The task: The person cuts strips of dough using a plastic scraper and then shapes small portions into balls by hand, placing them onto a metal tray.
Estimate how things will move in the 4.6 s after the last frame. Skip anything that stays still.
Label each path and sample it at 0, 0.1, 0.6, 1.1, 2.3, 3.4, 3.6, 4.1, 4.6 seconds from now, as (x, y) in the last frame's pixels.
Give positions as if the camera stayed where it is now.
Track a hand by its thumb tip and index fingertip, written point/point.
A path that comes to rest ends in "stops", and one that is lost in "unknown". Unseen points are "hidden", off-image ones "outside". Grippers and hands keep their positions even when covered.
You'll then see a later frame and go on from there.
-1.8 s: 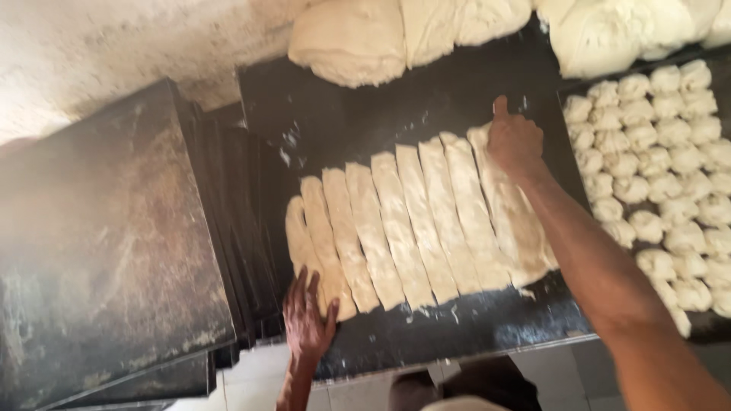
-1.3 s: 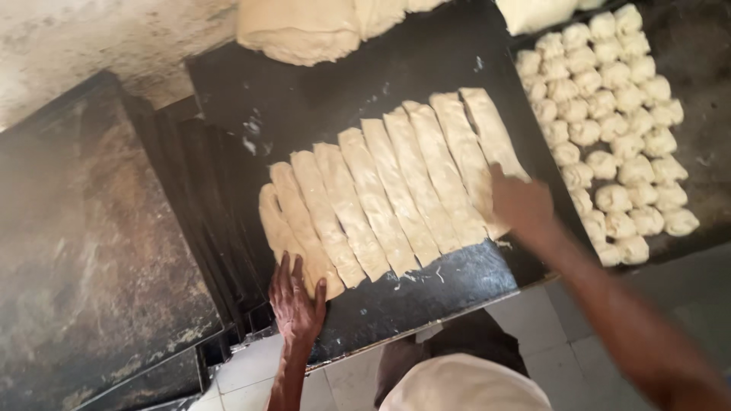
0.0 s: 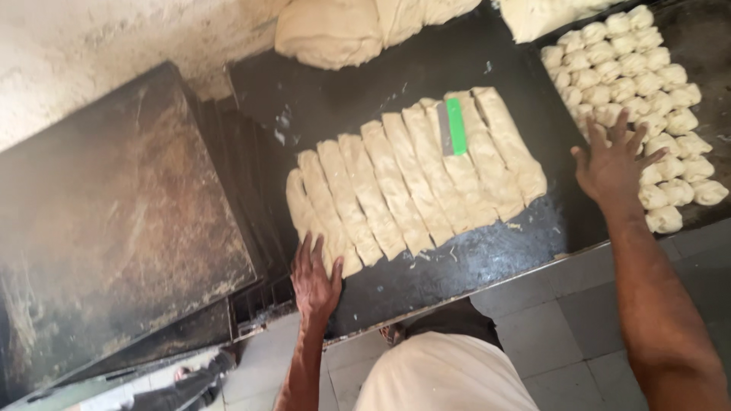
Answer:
green plastic dough scraper: (452, 127) (452, 127) (452, 127) (452, 127) (452, 127) (452, 127) (452, 127) (452, 127) (362, 254)
long dough strip: (394, 186) (394, 186) (394, 186) (394, 186) (488, 256) (454, 270) (437, 268) (452, 270) (454, 265)
left hand: (340, 260)/(319, 237) (339, 256)/(318, 235) (333, 248)/(315, 227) (336, 247)/(316, 226) (425, 299)/(398, 262) (366, 299)/(362, 291) (345, 307)/(341, 297) (342, 305)/(335, 294) (347, 299)/(342, 290)
right hand: (572, 151)/(591, 119) (570, 152)/(609, 121) (352, 325)/(356, 293) (375, 149)/(382, 145) (586, 244)/(555, 239) (466, 339)/(469, 256) (393, 365)/(392, 277) (406, 202)/(414, 180) (360, 262)/(357, 242)

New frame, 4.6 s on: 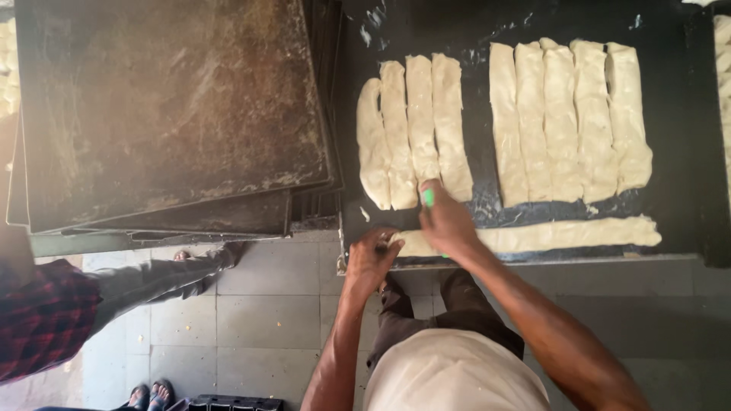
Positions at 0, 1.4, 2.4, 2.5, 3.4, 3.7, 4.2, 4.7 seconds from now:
green plastic dough scraper: (428, 199) (590, 213) (725, 153) (730, 108) (620, 187) (656, 171) (662, 94) (662, 94)
small dough piece: hidden (396, 250) (444, 247) (458, 244) (407, 276) (438, 257) (507, 232) (518, 192)
left hand: (401, 240)/(395, 229) (390, 254)/(390, 233) (445, 243)/(444, 235) (456, 242)/(454, 234) (407, 268)/(409, 256) (436, 257)/(436, 242) (512, 230)/(512, 222) (514, 199)/(493, 189)
right hand: (424, 206)/(426, 185) (580, 200)/(596, 183) (706, 159)/outside (716, 116)/outside (624, 130)/(624, 114) (656, 114)/(660, 98) (640, 208)/(635, 196) (689, 179)/(687, 166)

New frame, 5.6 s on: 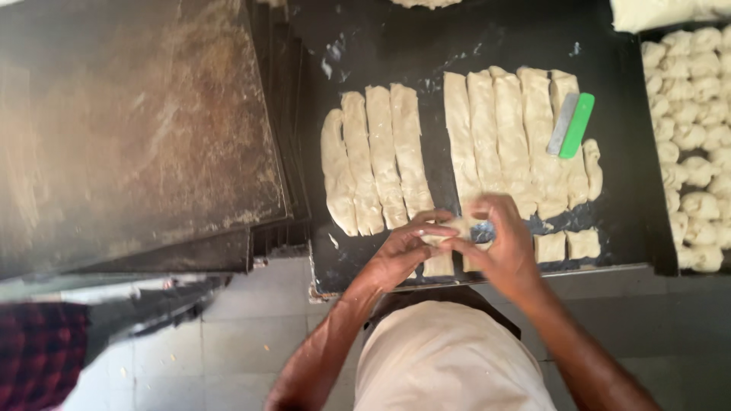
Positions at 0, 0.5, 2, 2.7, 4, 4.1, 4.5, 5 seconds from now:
small dough piece: (450, 231) (419, 215) outside outside outside stops
small dough piece: (549, 248) (549, 248) (549, 248) (549, 248) (549, 248) (549, 248) (552, 260) (567, 205)
small dough piece: (584, 243) (584, 243) (584, 243) (584, 243) (584, 243) (584, 243) (580, 260) (583, 248)
left hand: (439, 249)/(451, 229) (420, 224)/(417, 211) (546, 193)/(551, 189) (617, 215)/(634, 204) (664, 203)/(669, 180) (636, 197)/(646, 177) (564, 289)/(575, 262) (575, 211)/(566, 202)
right hand: (449, 247)/(460, 223) (473, 304)/(462, 291) outside outside outside outside (578, 288)/(585, 271) (569, 244)/(576, 232)

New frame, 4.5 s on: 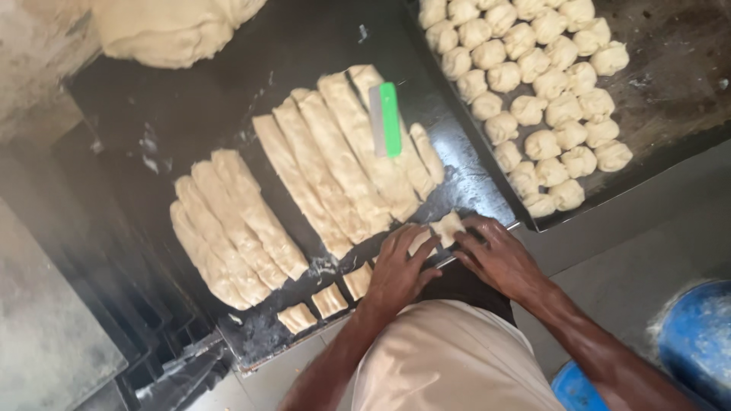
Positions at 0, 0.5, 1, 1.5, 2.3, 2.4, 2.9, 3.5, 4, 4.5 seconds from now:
small dough piece: (384, 269) (384, 269) (384, 269) (384, 269) (384, 269) (384, 269) (381, 258) (378, 247) (456, 178) (408, 250)
small dough piece: (420, 241) (428, 171) (436, 212) (351, 254) (402, 231) (408, 216) (598, 165) (622, 90) stops
small dough piece: (448, 228) (446, 217) (443, 205) (441, 193) stops
left hand: (435, 268)/(433, 240) (424, 185)/(422, 171) (434, 225)/(441, 205) (339, 266)/(346, 240) (389, 248)/(391, 221) (402, 225)/(413, 213) (451, 190)/(461, 164) (363, 248)/(366, 235) (457, 182)/(454, 163) (399, 270)/(406, 243)
right hand: (457, 254)/(459, 234) (442, 210)/(440, 199) (452, 269)/(441, 253) (359, 290)/(336, 279) (397, 247)/(396, 227) (411, 250)/(406, 225) (588, 162)/(582, 141) (495, 215)/(492, 204) (450, 229)/(439, 215) (403, 262)/(399, 244)

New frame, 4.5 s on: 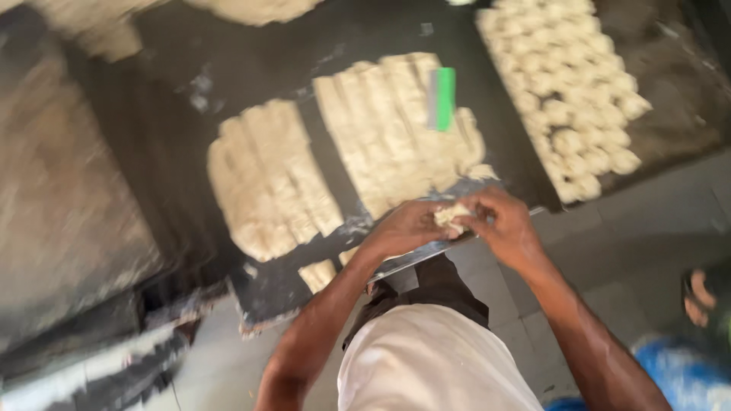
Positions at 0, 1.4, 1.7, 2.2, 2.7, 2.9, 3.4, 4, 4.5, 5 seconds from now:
small dough piece: (348, 257) (348, 257) (348, 257) (348, 257) (348, 257) (348, 257) (348, 257) (348, 257) (342, 243) (335, 229)
small dough piece: (389, 248) (389, 248) (400, 253) (393, 219) (406, 220) (416, 231) (424, 201) (554, 208) (660, 134) (660, 134)
small dough piece: (452, 217) outside (650, 118) stops
left hand: (449, 227)/(453, 207) (467, 155)/(480, 145) (414, 257)/(416, 239) (400, 216)/(389, 193) (403, 222)/(416, 210) (405, 240)/(419, 221) (430, 207)/(428, 196) (556, 196)/(574, 186) (410, 201)/(409, 182) (328, 229)/(338, 219)
right hand: (460, 212)/(460, 191) outside outside (475, 171)/(498, 139) (421, 254)/(408, 228) (424, 227)/(436, 205) (553, 286)/(545, 291) (572, 199)/(578, 173) (723, 149)/outside (473, 166)/(478, 152)

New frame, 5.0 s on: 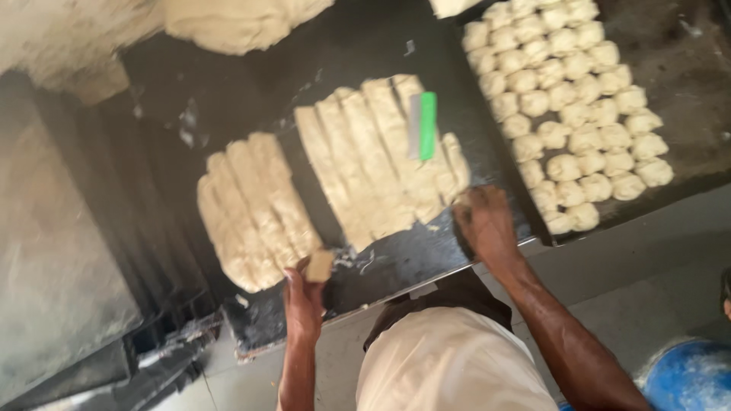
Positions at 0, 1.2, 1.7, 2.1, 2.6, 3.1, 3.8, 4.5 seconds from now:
small dough piece: (309, 305) (309, 305) (309, 305) (309, 305) (309, 305) (319, 292) (340, 261) (381, 276)
small dough piece: (319, 266) (358, 299) (425, 242) (487, 221) outside hidden hidden hidden
left hand: (311, 266)/(323, 253) (369, 307)/(370, 277) (424, 256)/(428, 233) (478, 217)/(492, 211) (438, 130)/(444, 117) (332, 300)/(327, 281) (342, 269)/(345, 255) (380, 289)/(389, 267)
right hand: (458, 208)/(464, 194) (379, 303)/(377, 277) (437, 266)/(439, 233) (489, 231)/(484, 208) outside outside (419, 237)/(409, 227) (390, 290)/(390, 267)

